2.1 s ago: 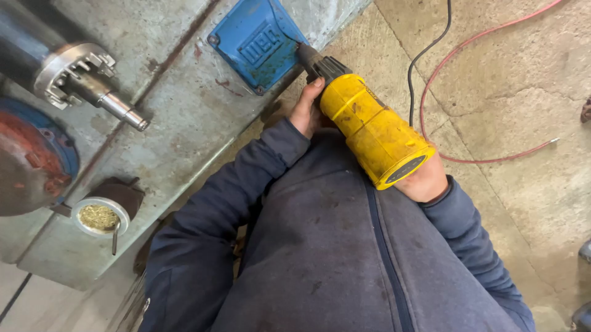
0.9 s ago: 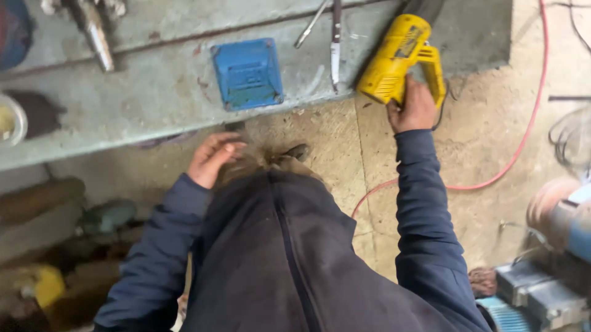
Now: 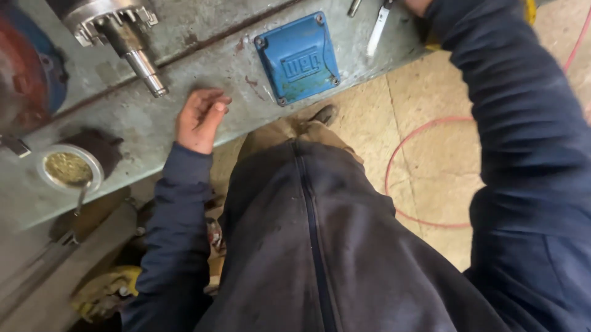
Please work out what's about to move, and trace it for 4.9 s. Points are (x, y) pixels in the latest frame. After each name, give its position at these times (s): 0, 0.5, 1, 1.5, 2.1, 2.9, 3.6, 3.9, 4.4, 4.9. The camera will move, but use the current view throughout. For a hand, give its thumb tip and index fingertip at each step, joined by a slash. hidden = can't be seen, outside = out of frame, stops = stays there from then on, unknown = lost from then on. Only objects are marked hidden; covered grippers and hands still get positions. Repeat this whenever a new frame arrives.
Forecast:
knife with dark handle: (359, 85) (337, 127) (323, 117) (312, 127) (300, 127) (302, 120) (288, 116) (299, 110) (297, 114) (280, 116)
left hand: (222, 105)/(220, 94) (251, 63)/(252, 41) (253, 64)/(250, 40) (252, 63)/(247, 41) (252, 60)/(249, 38) (254, 57)/(252, 34) (252, 53)/(253, 31) stops

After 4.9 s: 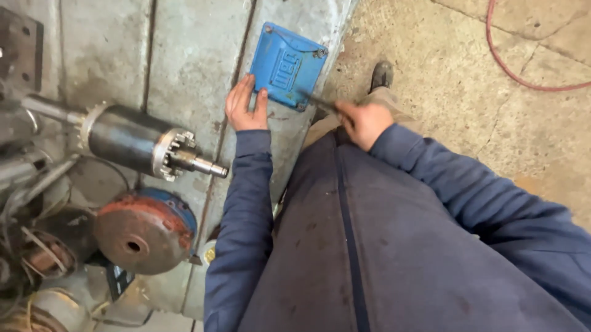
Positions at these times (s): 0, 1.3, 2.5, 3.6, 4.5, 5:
knife with dark handle: (334, 109) (305, 119) (343, 97) (353, 78) (425, 47) (449, 35)
left hand: (263, 95)/(251, 82) (269, 95)/(251, 80) (268, 94)/(250, 80) (274, 97)/(257, 82) (301, 91)/(284, 77) (322, 83)/(308, 68)
right hand: (341, 111)/(338, 98) (304, 123)/(298, 128) (342, 108)/(343, 98) (363, 95)/(353, 68) (428, 48)/(422, 65) (458, 27)/(455, 39)

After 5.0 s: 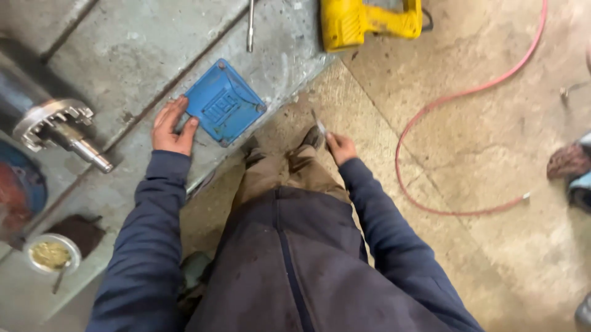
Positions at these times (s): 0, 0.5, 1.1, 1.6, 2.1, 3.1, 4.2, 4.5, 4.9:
knife with dark handle: (324, 132) (459, 19) (468, 0) (473, 9) (456, 4) (467, 8) (466, 58) (451, 80) (307, 118)
left hand: (195, 116)/(186, 97) (212, 148)/(191, 127) (225, 150)/(198, 129) (232, 154)/(203, 132) (236, 152)/(206, 131) (237, 156)/(208, 136) (239, 152)/(217, 137) (241, 113)/(222, 94) (235, 102)/(230, 80)
right hand: (330, 130)/(328, 137) (476, 4)/(455, 19) (463, 6)/(460, 3) (477, 7)/(460, 18) outside/(450, 12) (464, 6)/outside (455, 61)/(462, 52) (449, 85)/(444, 78) (309, 125)/(310, 118)

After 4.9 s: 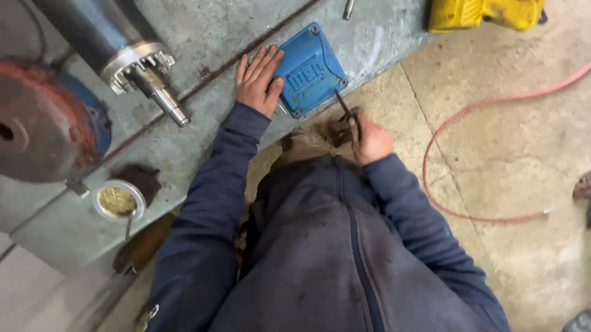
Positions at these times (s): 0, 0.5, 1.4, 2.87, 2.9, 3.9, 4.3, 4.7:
knife with dark handle: (351, 115) (322, 118) (305, 118) (323, 125) (319, 128) (327, 121) (314, 127) (316, 122)
right hand: (352, 123)/(354, 115) (330, 119)/(334, 117) (309, 123)/(314, 120) (321, 131)/(327, 131) (320, 132)/(326, 131) (322, 126)/(328, 125) stops

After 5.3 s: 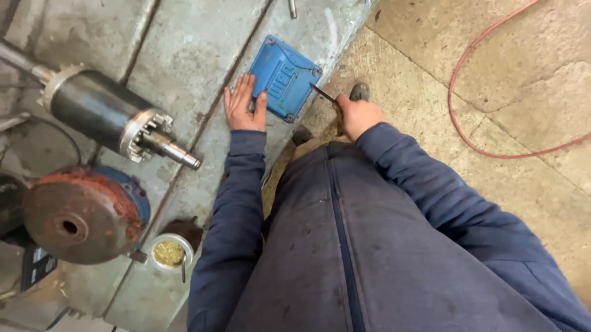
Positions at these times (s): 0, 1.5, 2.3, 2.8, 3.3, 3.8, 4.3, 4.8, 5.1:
knife with dark handle: (337, 102) (323, 112) (323, 119) (317, 129) (317, 118) (310, 121) (326, 106) (331, 113) (321, 97)
right hand: (333, 118)/(337, 114) (325, 123)/(323, 112) (322, 128)/(324, 123) (319, 130)/(324, 126) (313, 128)/(319, 125) (312, 126)/(320, 124) (320, 120)/(324, 116) (323, 120)/(330, 119) (327, 103)/(329, 99)

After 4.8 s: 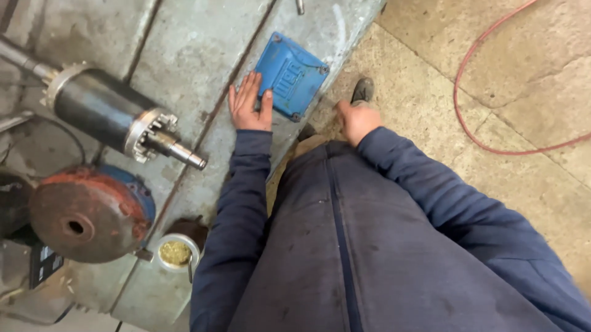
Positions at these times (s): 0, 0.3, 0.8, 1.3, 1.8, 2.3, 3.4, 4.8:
knife with dark handle: (340, 107) (330, 92) (332, 84) (333, 89) (337, 82) (333, 80) (322, 86) (333, 98)
right hand: (332, 115)/(338, 114) (335, 98)/(337, 93) (333, 86)/(342, 90) (335, 87)/(345, 91) (335, 86)/(345, 89) (330, 86)/(342, 88) (320, 85)/(330, 97) (332, 108)/(335, 106)

